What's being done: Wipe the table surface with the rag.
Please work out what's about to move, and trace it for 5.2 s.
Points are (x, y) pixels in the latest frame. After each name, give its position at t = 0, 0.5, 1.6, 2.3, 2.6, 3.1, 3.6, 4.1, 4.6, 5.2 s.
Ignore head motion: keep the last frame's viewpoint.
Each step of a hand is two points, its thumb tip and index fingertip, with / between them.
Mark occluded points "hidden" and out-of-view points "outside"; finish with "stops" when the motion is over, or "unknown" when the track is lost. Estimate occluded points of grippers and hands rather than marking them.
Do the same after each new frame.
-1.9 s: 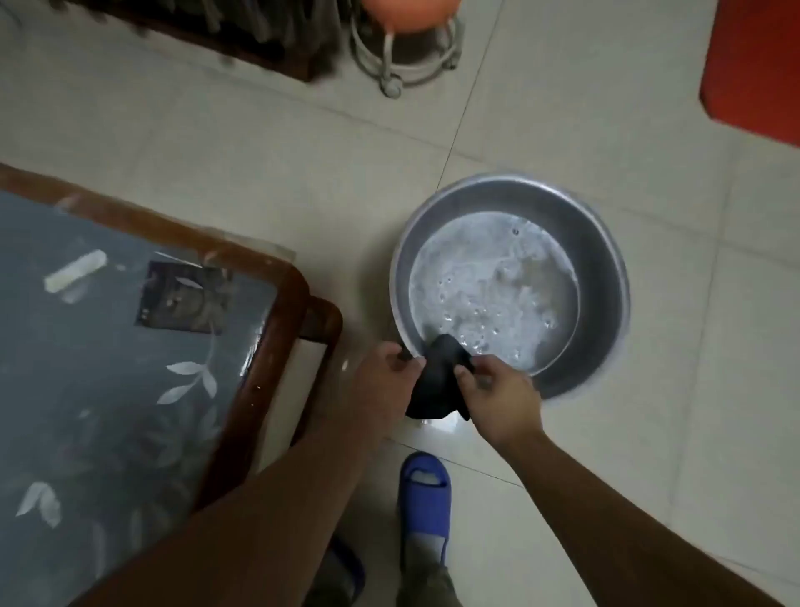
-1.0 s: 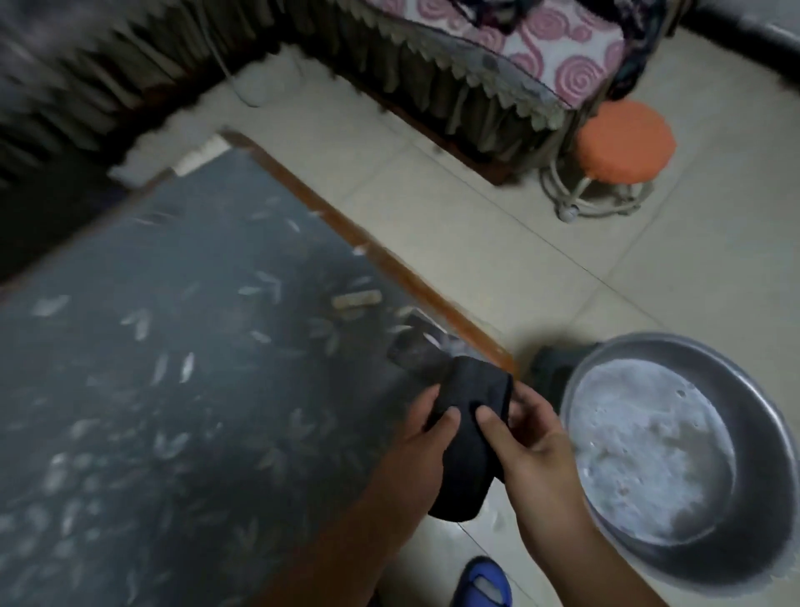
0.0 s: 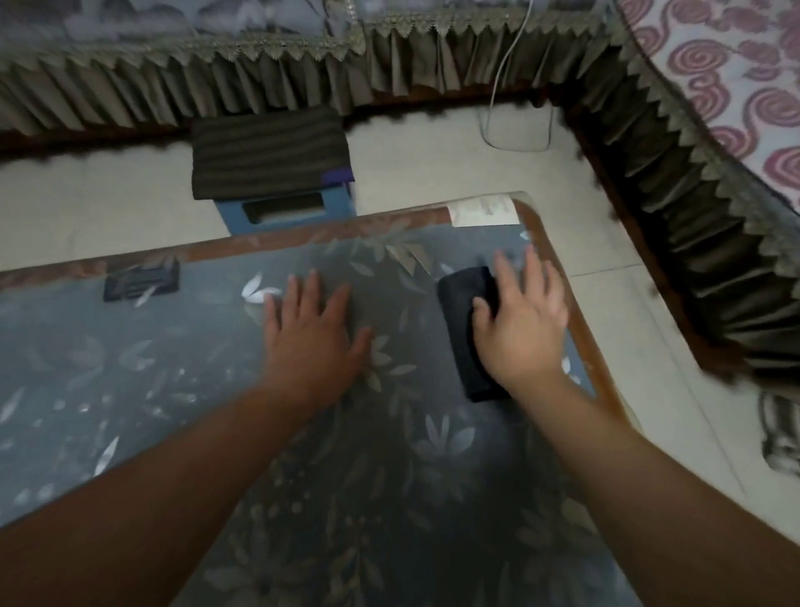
dark rag: (470, 332) (404, 257) (407, 295) (423, 287) (489, 242) (469, 303) (454, 369) (406, 295) (426, 269) (400, 455)
left hand: (368, 323)/(346, 279) (385, 335)/(346, 272) (388, 364)/(344, 271) (385, 364)/(344, 271) (387, 362)/(346, 270) (405, 397)/(387, 292) (413, 400)/(383, 292) (411, 429)/(367, 336) (384, 445)/(360, 340) (371, 444)/(353, 368)
right hand: (479, 300)/(498, 259) (411, 285)/(413, 243) (430, 332)/(412, 293) (443, 323)/(431, 282) (496, 269)/(502, 231) (486, 336)/(483, 299) (485, 406)/(462, 359) (435, 315)/(418, 277) (446, 294)/(437, 257) (426, 497)/(413, 443)

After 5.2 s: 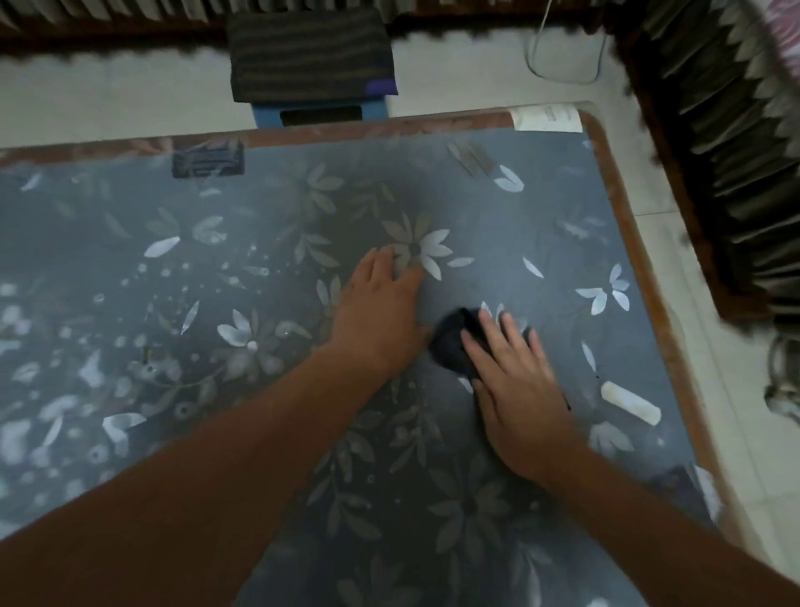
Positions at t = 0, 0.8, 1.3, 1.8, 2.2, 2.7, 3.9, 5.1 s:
dark rag: (455, 340) (411, 185) (360, 166) (365, 257) (405, 307) (433, 346) (418, 401) (550, 397)
left hand: (431, 327)/(415, 258) (390, 381)/(370, 285) (388, 380)/(368, 286) (388, 378)/(368, 285) (390, 375)/(367, 282) (390, 373)/(366, 281) (394, 464)/(383, 332) (456, 512)/(406, 419)
right hand: (480, 375)/(467, 331) (424, 216)/(423, 176) (381, 196)/(369, 155) (398, 283)/(376, 244) (437, 334)/(416, 292) (468, 376)/(442, 335) (442, 437)/(431, 390) (568, 435)/(564, 386)

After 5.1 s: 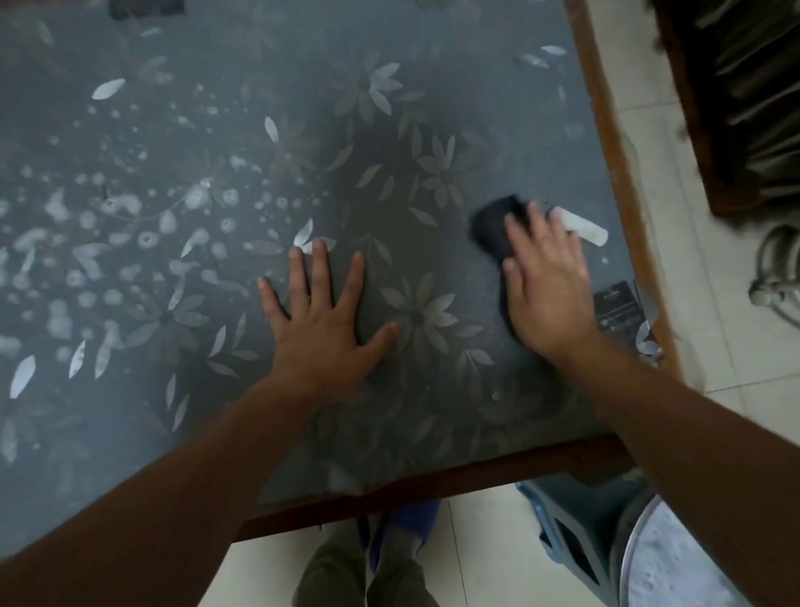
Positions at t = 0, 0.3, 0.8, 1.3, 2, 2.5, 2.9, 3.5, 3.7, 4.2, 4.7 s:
dark rag: (496, 228) (458, 273) (527, 205) (511, 282) (499, 312) (526, 333) (485, 352) (385, 355) (383, 354) (351, 323) (375, 217)
left hand: (399, 322)/(354, 249) (399, 318)/(356, 254) (397, 319)/(352, 257) (396, 317)/(352, 255) (367, 311)/(357, 270) (381, 321)/(362, 269) (377, 317)/(363, 268) (344, 312)/(341, 269) (323, 307)/(319, 257) (315, 306)/(316, 257) (311, 302)/(300, 255)
right hand: (511, 260)/(511, 219) (486, 303)/(477, 259) (537, 238)/(546, 196) (520, 320)/(528, 276) (493, 350)/(521, 308) (527, 371)/(547, 327) (487, 391)/(504, 345) (403, 391)/(401, 345) (399, 392)/(394, 345) (382, 351)/(366, 307) (392, 253)/(387, 206)

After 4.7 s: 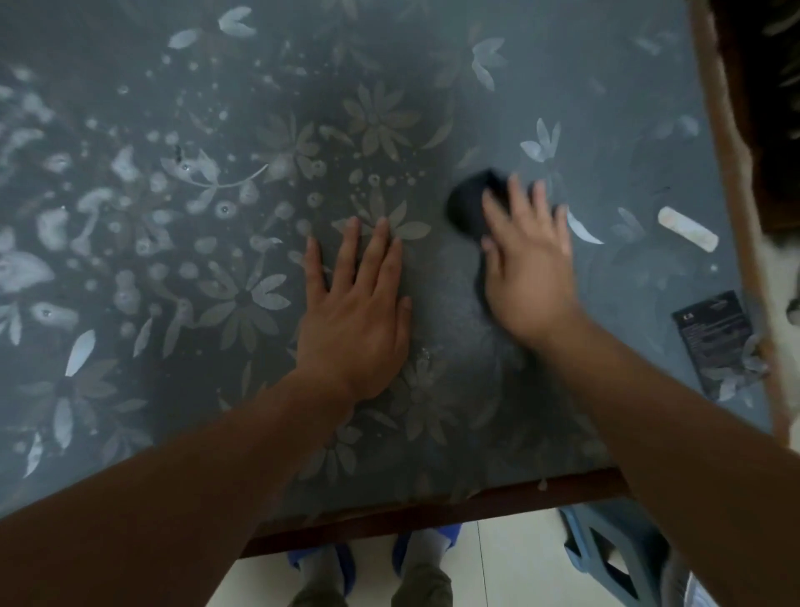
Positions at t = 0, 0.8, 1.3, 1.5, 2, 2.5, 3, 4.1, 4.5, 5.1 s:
dark rag: (474, 204) (440, 161) (437, 67) (410, 168) (410, 64) (409, 8) outside outside outside (385, 140)
left hand: (403, 292)/(389, 240) (402, 295)/(388, 243) (404, 296)/(389, 243) (386, 251)/(380, 222) (344, 120)/(334, 74) (343, 118)/(334, 71) (344, 123)/(335, 75) (342, 121)/(320, 75) (341, 122)/(311, 75) (332, 119)/(312, 80)
right hand: (489, 244)/(487, 192) (468, 191)/(454, 146) (454, 101)/(452, 54) (441, 199)/(424, 156) (435, 90)/(427, 48) (425, 40)/outside (408, 27)/outside outside (372, 6)/outside (414, 167)/(393, 127)

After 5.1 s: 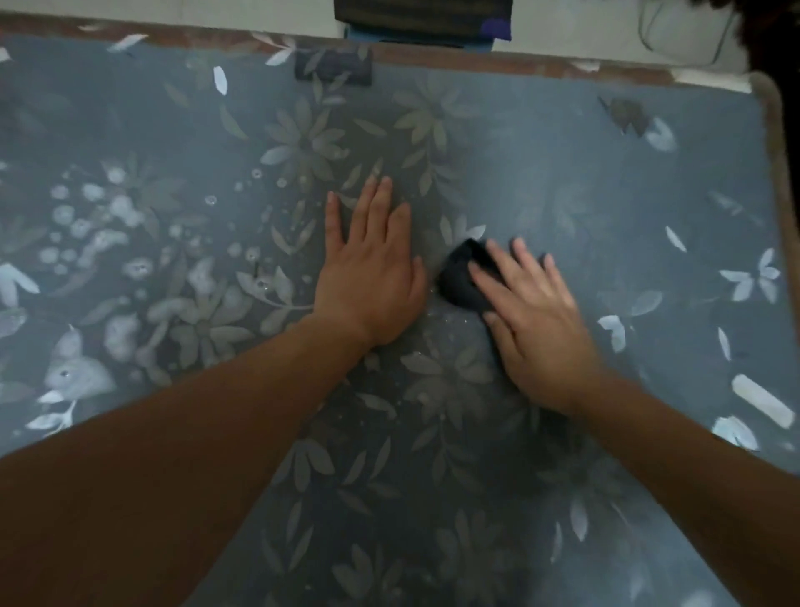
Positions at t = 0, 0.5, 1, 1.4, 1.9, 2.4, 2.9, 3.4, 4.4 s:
dark rag: (462, 277) (471, 259) (445, 205) (435, 228) (427, 311) (399, 435) (339, 520) (434, 488) (312, 557)
left hand: (415, 255)/(396, 206) (366, 315)/(354, 262) (359, 321)/(349, 261) (352, 321)/(349, 262) (348, 323)/(348, 265) (345, 325)/(350, 275) (341, 324)/(348, 277) (346, 336)/(347, 281) (295, 506)/(311, 433)
right hand: (490, 310)/(473, 265) (493, 294)/(483, 246) (460, 239)/(459, 192) (449, 263)/(448, 217) (445, 354)/(448, 302) (413, 485)/(420, 424) (360, 572)/(344, 508) (448, 544)/(454, 483) outside/(326, 554)

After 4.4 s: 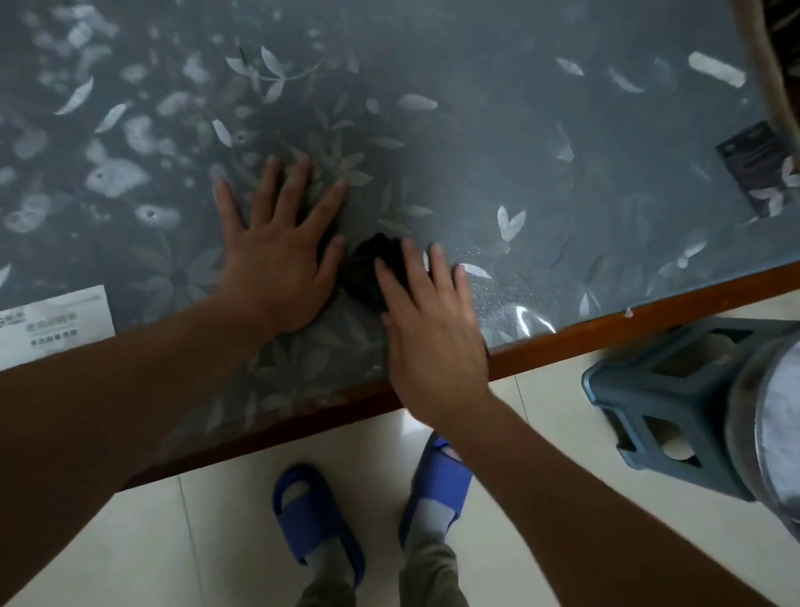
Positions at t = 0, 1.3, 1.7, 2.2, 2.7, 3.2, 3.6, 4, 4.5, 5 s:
dark rag: (368, 270) (343, 141) (336, 131) (322, 68) (307, 76) outside outside outside outside outside
left hand: (340, 235)/(335, 181) (323, 231)/(301, 176) (324, 235)/(303, 184) (255, 59)/(239, 17) (259, 67)/(239, 17) (260, 68)/(238, 16) (260, 73)/(241, 24) (257, 69)/(241, 29) (264, 80)/(242, 28) (261, 74)/(241, 23)
right hand: (390, 320)/(378, 265) (376, 159)/(354, 125) (370, 150)/(346, 119) (348, 91)/(335, 55) (338, 96)/(317, 66) outside outside outside outside outside

